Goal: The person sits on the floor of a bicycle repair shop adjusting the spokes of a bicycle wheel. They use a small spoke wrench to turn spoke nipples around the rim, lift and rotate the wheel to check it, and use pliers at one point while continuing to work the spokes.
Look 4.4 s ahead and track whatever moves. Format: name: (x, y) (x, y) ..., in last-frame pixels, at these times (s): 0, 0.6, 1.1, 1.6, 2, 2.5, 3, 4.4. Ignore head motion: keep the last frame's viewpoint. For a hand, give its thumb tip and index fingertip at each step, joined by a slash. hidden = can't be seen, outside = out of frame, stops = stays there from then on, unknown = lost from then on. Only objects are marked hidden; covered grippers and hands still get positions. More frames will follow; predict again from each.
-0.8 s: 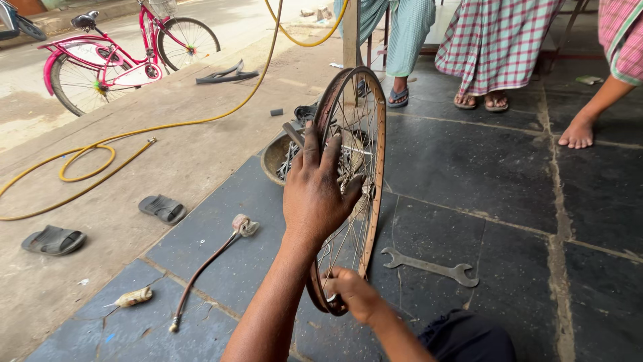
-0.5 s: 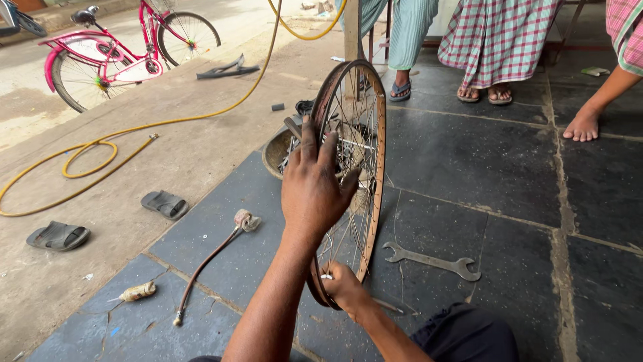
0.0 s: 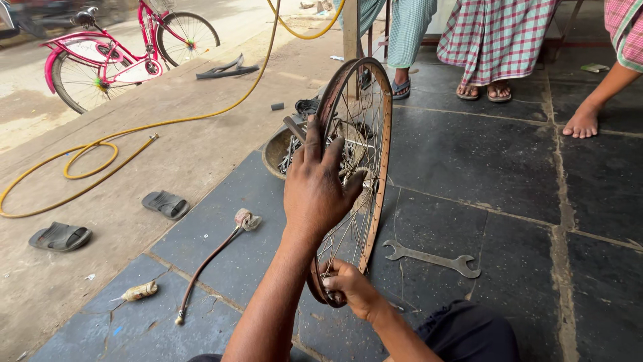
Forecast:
rusty spoked bicycle wheel: (352, 180) (363, 180) (360, 180) (359, 182) (352, 183) (350, 181) (353, 181) (341, 191)
small round metal spoke wrench: (330, 290) (335, 291) (335, 288) (330, 291) (320, 293) (315, 288) (316, 297) (313, 318)
left hand: (361, 176)/(340, 142) (375, 181)/(357, 144) (375, 182)/(357, 146) (368, 183)/(349, 144) (353, 191)/(336, 153) (347, 191)/(329, 157) (351, 201)/(332, 167) (315, 234)/(328, 234)
right hand: (325, 278)/(319, 272) (329, 274)/(323, 274) (328, 275)/(322, 270) (324, 277)/(322, 278) (318, 283)/(314, 278) (316, 283)/(318, 279) (309, 290)/(313, 289) (311, 316)/(304, 313)

